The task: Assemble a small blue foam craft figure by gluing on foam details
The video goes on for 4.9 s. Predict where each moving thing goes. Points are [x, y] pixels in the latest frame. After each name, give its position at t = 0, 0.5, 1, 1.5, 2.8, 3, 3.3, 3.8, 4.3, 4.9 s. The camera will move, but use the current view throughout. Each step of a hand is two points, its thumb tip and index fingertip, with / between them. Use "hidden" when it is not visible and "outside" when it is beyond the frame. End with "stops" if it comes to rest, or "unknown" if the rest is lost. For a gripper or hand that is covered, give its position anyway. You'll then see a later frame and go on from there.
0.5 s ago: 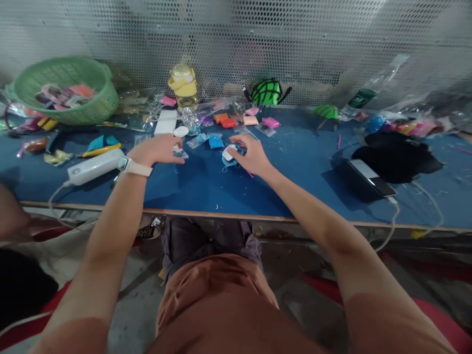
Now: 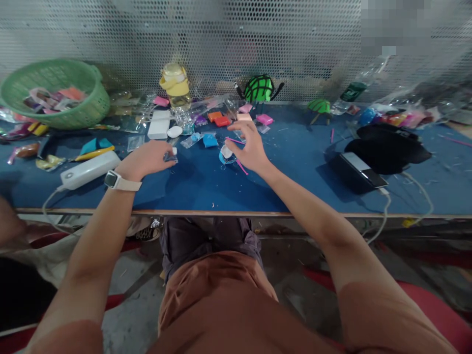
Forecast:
small clear plastic bag: [171, 153] [167, 154] [173, 134] [222, 126] [216, 127] [219, 127] [222, 130] [221, 131] [216, 137] [218, 135]
white foam clay piece: [174, 150] [169, 151] [172, 129] [223, 122] [213, 120] [212, 122] [214, 125] [213, 134] hidden hidden
left hand: [174, 160]/[171, 158] [164, 161]/[166, 165] [180, 152]/[179, 154] [223, 142]/[222, 143] [225, 132]/[217, 136] [209, 119]/[212, 116] [216, 121]/[217, 123] [219, 123]/[217, 127] [223, 129]/[220, 135] [222, 124]/[219, 130]
right hand: [223, 141]/[225, 131] [224, 140]/[226, 131] [227, 140]/[225, 131] [223, 141]/[227, 140] [223, 149]/[215, 133] [223, 146]/[218, 131] [225, 145]/[222, 133] [222, 145]/[221, 127] [217, 157]/[217, 142] [214, 159]/[213, 141]

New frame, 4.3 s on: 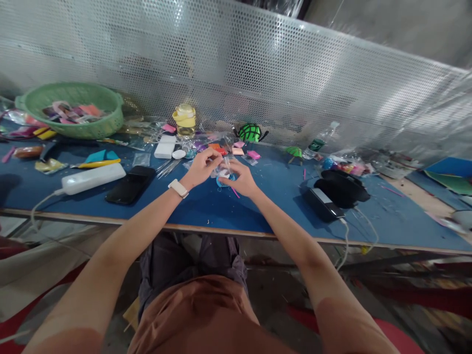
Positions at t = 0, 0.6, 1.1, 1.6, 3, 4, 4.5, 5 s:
right hand: [217, 179]/[216, 167] [212, 181]/[213, 166] [213, 183]/[212, 163] [215, 180]/[214, 166] [214, 181]/[212, 162] [225, 171]/[216, 157] [227, 167]/[219, 159] [224, 173]/[216, 162]

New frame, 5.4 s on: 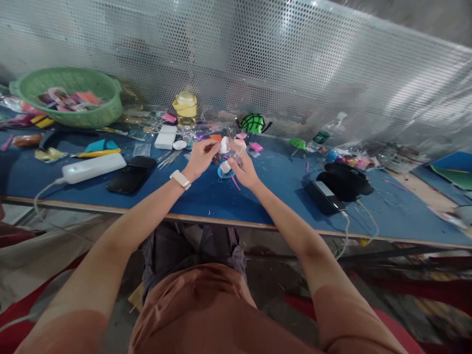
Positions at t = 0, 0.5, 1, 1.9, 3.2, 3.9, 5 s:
small clear plastic bag: [232, 148] [229, 152] [229, 155] [227, 155] [222, 155] [209, 149] [183, 160]
white foam clay piece: [224, 146] [221, 151] [221, 156] [220, 157] [221, 160] [238, 153] [222, 153]
left hand: [224, 143]/[223, 149] [224, 143]/[223, 153] [225, 144]/[222, 154] [221, 142]/[220, 150] [219, 141]/[215, 150] [200, 138]/[197, 145] [222, 158]/[225, 146]
right hand: [227, 160]/[222, 144] [225, 165]/[219, 146] [225, 164]/[219, 155] [225, 165]/[215, 160] [224, 165]/[215, 164] [239, 147]/[238, 158] [226, 169]/[220, 153]

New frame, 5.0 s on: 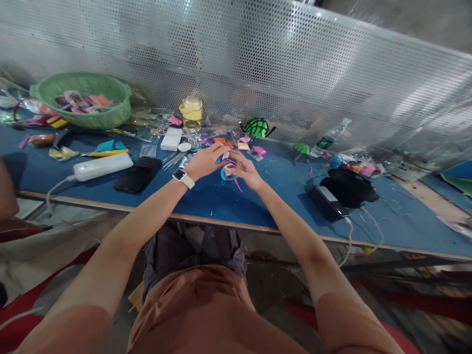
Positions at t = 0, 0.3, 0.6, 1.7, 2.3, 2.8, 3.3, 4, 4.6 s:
left hand: [226, 161]/[229, 150] [222, 155]/[227, 150] [224, 153]/[223, 148] [230, 166]/[228, 160] [230, 164]/[233, 159] [232, 162]/[234, 155] [232, 160]/[233, 159] [233, 168]/[238, 156] [232, 166]/[235, 151]
right hand: [229, 172]/[223, 156] [230, 162]/[226, 154] [230, 160]/[230, 151] [232, 158]/[233, 157] [229, 159]/[231, 153] [232, 159]/[230, 154] [237, 154]/[231, 157] [229, 162]/[238, 159] [230, 160]/[230, 159]

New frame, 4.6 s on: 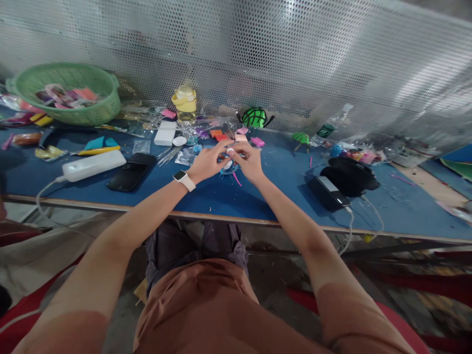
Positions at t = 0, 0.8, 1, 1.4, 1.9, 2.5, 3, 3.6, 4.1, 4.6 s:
left hand: [230, 158]/[233, 142] [232, 151]/[229, 154] [231, 150]/[228, 154] [231, 152]/[228, 154] [231, 149]/[227, 150] [231, 148]/[225, 152] [229, 149]/[225, 155] [228, 151]/[225, 157] [234, 153]/[229, 153] [233, 152]/[226, 154]
right hand: [227, 152]/[227, 151] [230, 149]/[228, 151] [230, 148]/[228, 152] [231, 148]/[229, 153] [226, 151]/[231, 141] [222, 157]/[227, 159] [225, 153]/[229, 152] stops

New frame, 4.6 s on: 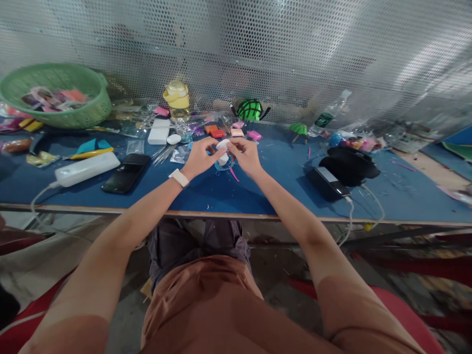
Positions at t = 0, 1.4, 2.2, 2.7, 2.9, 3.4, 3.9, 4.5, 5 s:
white foam clay piece: [223, 145] [223, 145] [223, 146] [232, 146] [232, 145] [232, 140] [231, 151] stops
left hand: [229, 147]/[223, 150] [227, 141]/[222, 147] [226, 140]/[222, 149] [227, 157]/[215, 162] [227, 156]/[214, 164] [226, 154]/[220, 155] [228, 154]/[226, 150] [229, 158]/[227, 150] [229, 153]/[227, 150]
right hand: [226, 143]/[224, 147] [219, 149]/[223, 155] [222, 146]/[226, 153] [228, 142]/[237, 148] [229, 141]/[236, 146] [233, 137]/[235, 144] [230, 148]/[232, 151] stops

